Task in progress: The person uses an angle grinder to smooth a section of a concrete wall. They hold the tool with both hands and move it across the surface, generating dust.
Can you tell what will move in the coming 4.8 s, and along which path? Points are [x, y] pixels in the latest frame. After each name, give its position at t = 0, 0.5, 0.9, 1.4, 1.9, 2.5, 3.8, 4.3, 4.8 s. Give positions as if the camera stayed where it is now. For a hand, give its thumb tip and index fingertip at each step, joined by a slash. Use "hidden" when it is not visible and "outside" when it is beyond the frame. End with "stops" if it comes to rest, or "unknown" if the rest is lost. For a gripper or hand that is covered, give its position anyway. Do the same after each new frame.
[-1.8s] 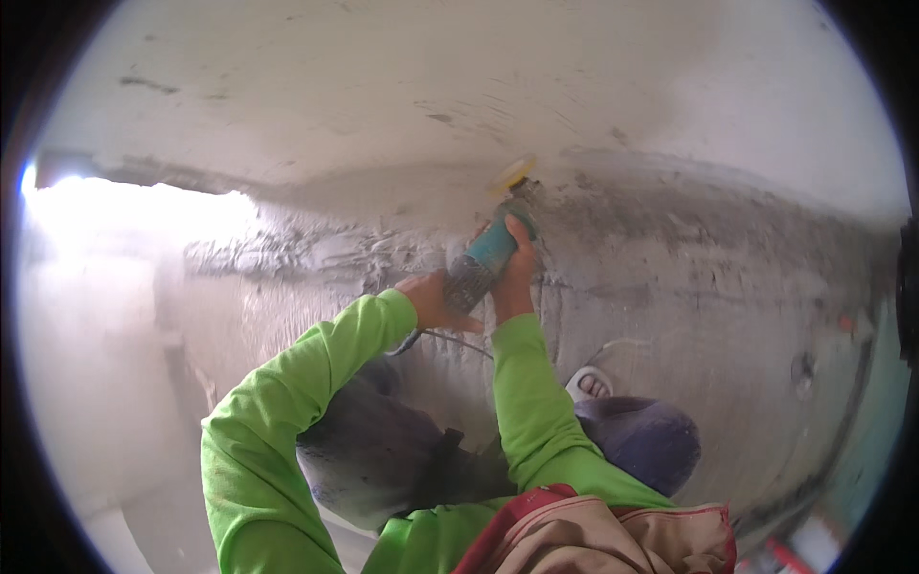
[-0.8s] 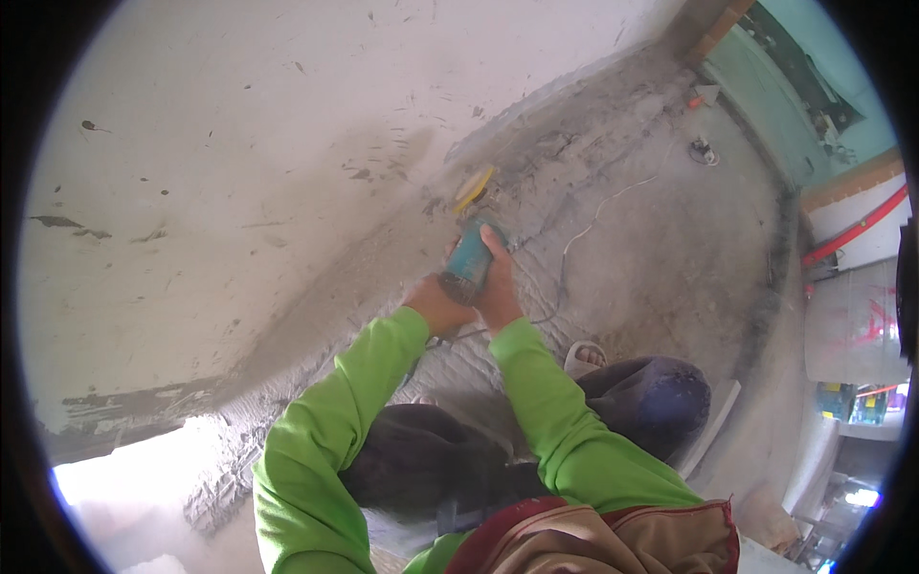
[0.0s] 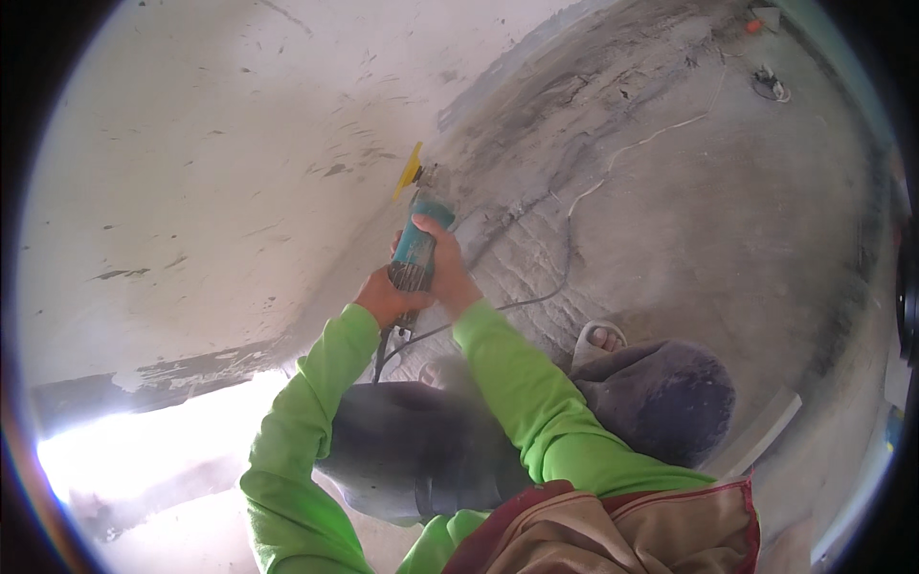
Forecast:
teal angle grinder with yellow disc: [419, 235] [419, 236] [421, 237] [423, 231] [421, 225] [422, 219] [419, 198] [420, 187] [418, 196]
left hand: [429, 303]/[417, 282] [429, 295]/[416, 274] [419, 318]/[413, 265] [406, 314]/[405, 263] [402, 303]/[402, 256] [402, 298]/[401, 250] [410, 256]/[392, 207] [410, 244]/[396, 195] [407, 255]/[392, 208]
right hand: [419, 218]/[409, 230] [420, 215]/[412, 223] [425, 208]/[417, 213] [428, 201]/[422, 206] [425, 198]/[420, 204] [424, 193]/[419, 200] [415, 188]/[413, 195] [415, 178]/[415, 185] [416, 187]/[411, 193]

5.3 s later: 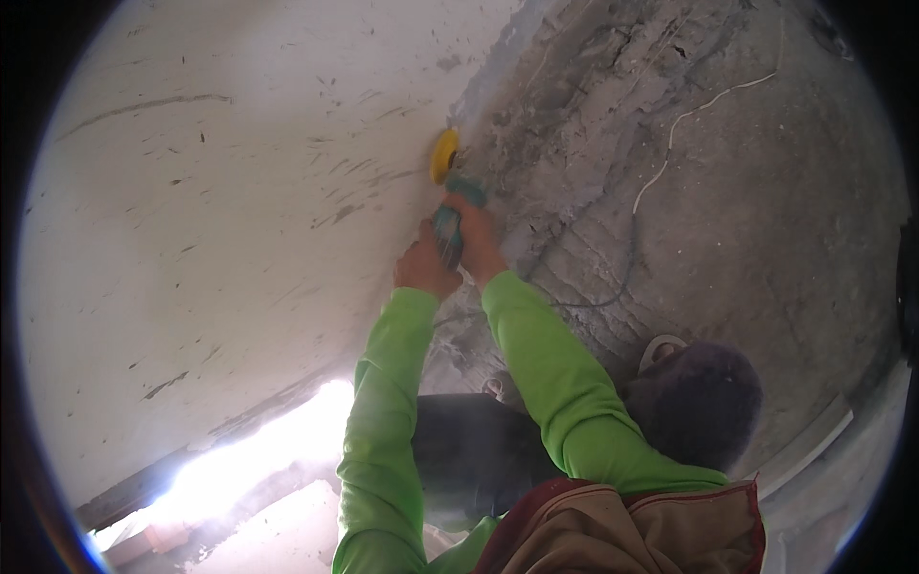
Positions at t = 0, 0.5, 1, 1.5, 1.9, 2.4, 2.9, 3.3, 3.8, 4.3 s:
teal angle grinder with yellow disc: [455, 204] [449, 204] [452, 199] [446, 216] [447, 206] [440, 223] [440, 225] [444, 209] [450, 193] [453, 189]
left hand: [453, 272]/[428, 222] [447, 273]/[421, 219] [450, 270]/[422, 215] [444, 288]/[417, 233] [447, 278]/[420, 225] [442, 291]/[417, 238] [445, 295]/[418, 241] [445, 281]/[420, 228] [450, 265]/[425, 209] [451, 263]/[427, 207]
right hand: [450, 195]/[449, 201] [443, 191]/[444, 196] [447, 187]/[448, 190] [442, 205]/[439, 209] [441, 198]/[443, 201] [433, 214]/[436, 215] [434, 215]/[435, 218] [436, 201]/[439, 205] [444, 183]/[447, 185] [449, 178]/[451, 180]

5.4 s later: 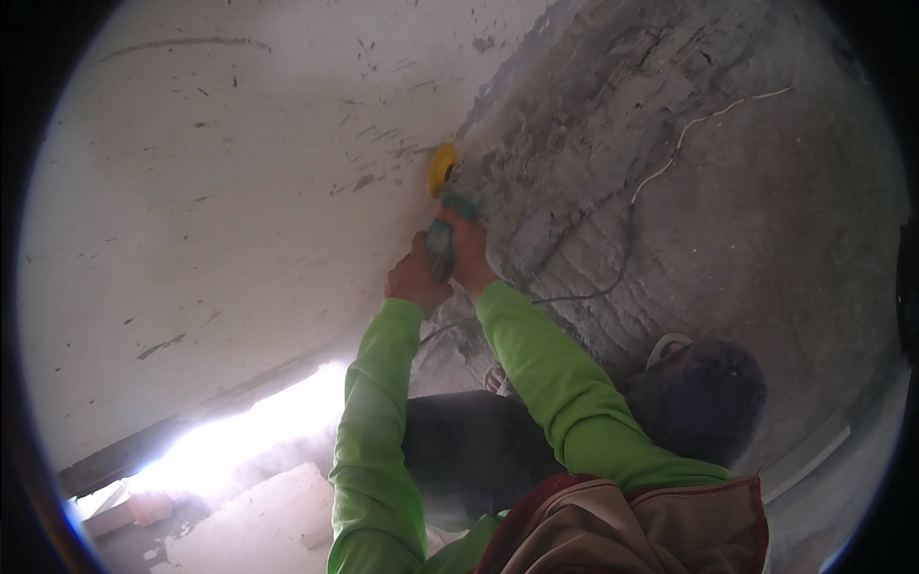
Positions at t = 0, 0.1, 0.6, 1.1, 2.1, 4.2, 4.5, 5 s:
teal angle grinder with yellow disc: [448, 217] [450, 215] [463, 189] [474, 168] [459, 187] [449, 203] [440, 225] [442, 225]
left hand: [446, 285]/[425, 231] [446, 283]/[425, 229] [448, 259]/[429, 204] [455, 235]/[442, 180] [440, 259]/[424, 205] [438, 273]/[420, 220] [430, 291]/[412, 239] [431, 294]/[412, 243]
right hand: [443, 207]/[443, 208] [444, 205]/[444, 207] [458, 178]/[456, 181] [477, 151]/[471, 155] [457, 177]/[453, 178] [449, 189]/[442, 194] [438, 213]/[434, 216] [441, 213]/[434, 218]

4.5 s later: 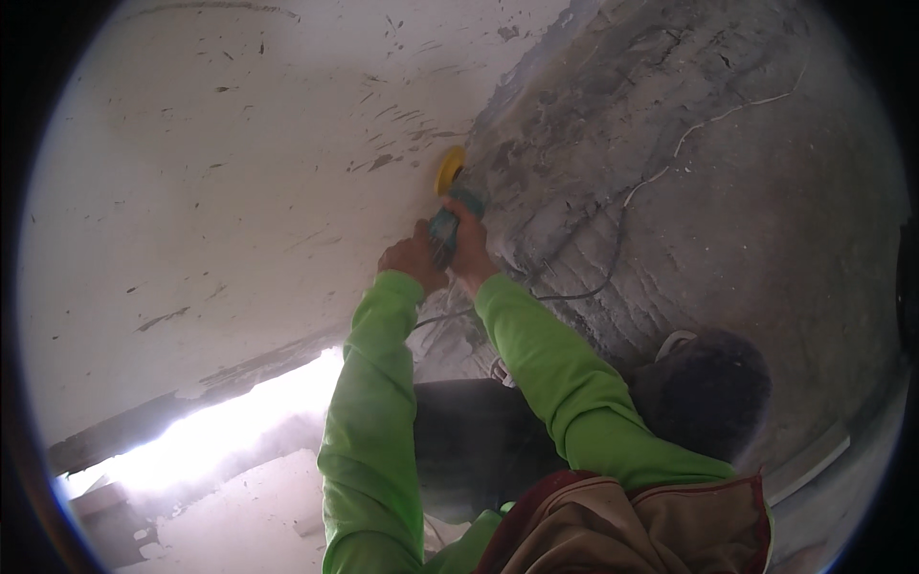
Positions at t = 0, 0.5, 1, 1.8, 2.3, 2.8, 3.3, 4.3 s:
teal angle grinder with yellow disc: [452, 212] [454, 212] [455, 203] [468, 178] [468, 179] [452, 201] [439, 227] [438, 229]
left hand: [439, 278]/[423, 225] [440, 281]/[423, 228] [441, 274]/[425, 217] [454, 254]/[436, 195] [456, 251]/[441, 193] [445, 276]/[424, 216] [437, 299]/[414, 243] [435, 299]/[413, 245]
right hand: [450, 200]/[447, 203] [453, 200]/[446, 205] [455, 190]/[449, 194] [465, 165]/[463, 169] [468, 165]/[467, 168] [449, 189]/[449, 191] [434, 215]/[435, 219] [432, 217]/[434, 220]

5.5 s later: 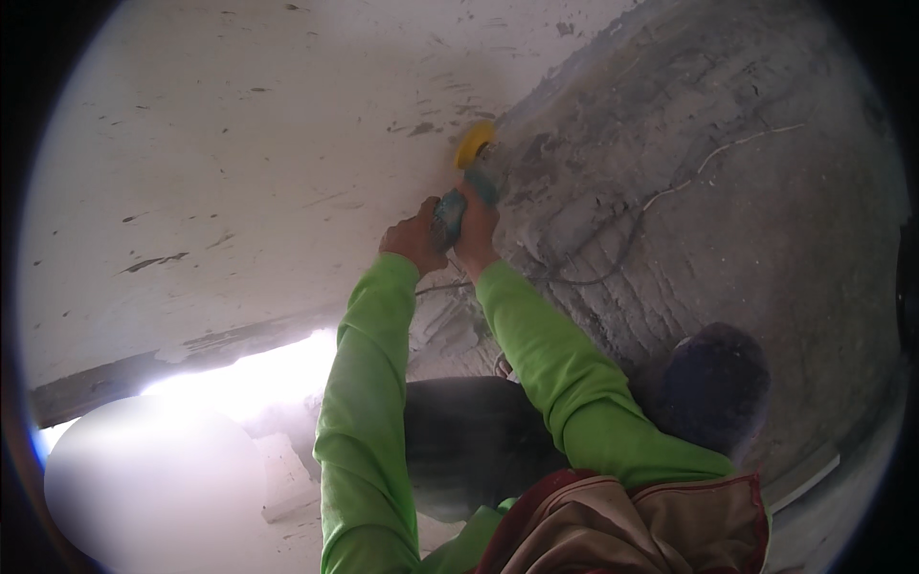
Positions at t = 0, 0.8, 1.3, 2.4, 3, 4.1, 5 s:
teal angle grinder with yellow disc: [462, 194] [454, 197] [467, 187] [448, 207] [454, 197] [451, 218] [432, 231]
left hand: [440, 263]/[433, 200] [426, 261]/[427, 201] [436, 252]/[436, 192] [420, 271]/[420, 213] [426, 262]/[426, 205] [422, 277]/[419, 225] [406, 294]/[403, 240]
right hand: [463, 184]/[463, 186] [453, 185]/[456, 188] [468, 175]/[466, 179] [450, 193]/[449, 196] [457, 184]/[455, 188] [455, 203]/[443, 207] [432, 219]/[429, 223]

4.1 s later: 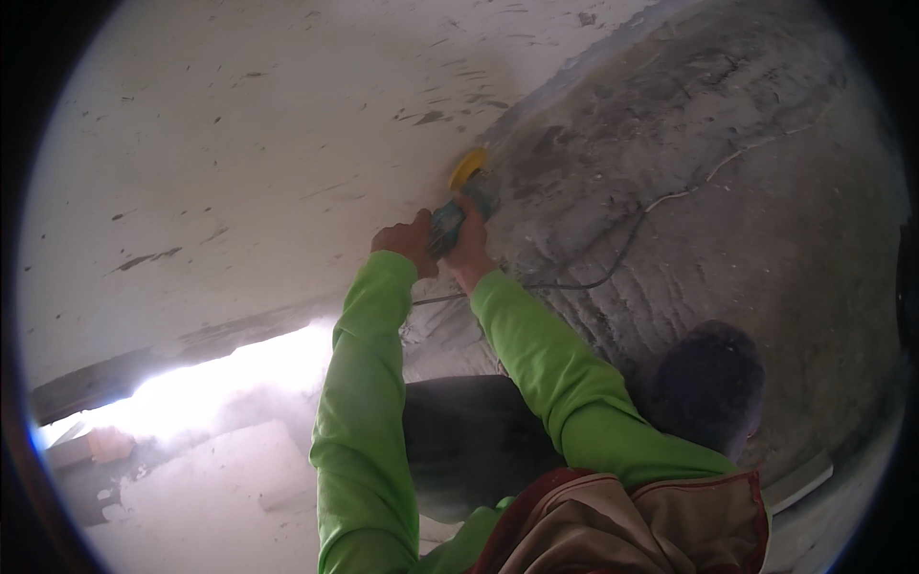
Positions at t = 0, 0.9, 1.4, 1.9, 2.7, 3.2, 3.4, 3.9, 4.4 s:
teal angle grinder with yellow disc: [458, 210] [438, 223] [448, 207] [445, 215] [454, 209] [450, 216] [455, 210] [443, 219] [445, 208]
left hand: [427, 270]/[425, 216] [410, 288]/[408, 232] [420, 272]/[420, 213] [417, 279]/[417, 220] [425, 271]/[424, 215] [423, 278]/[420, 223] [426, 274]/[424, 220] [418, 283]/[415, 226] [418, 275]/[415, 218]
right hand: [462, 194]/[450, 198] [439, 210]/[435, 214] [451, 189]/[450, 193] [446, 201]/[447, 203] [459, 193]/[451, 198] [454, 203]/[444, 207] [460, 196]/[449, 201] [447, 205]/[440, 208] [449, 192]/[443, 195]

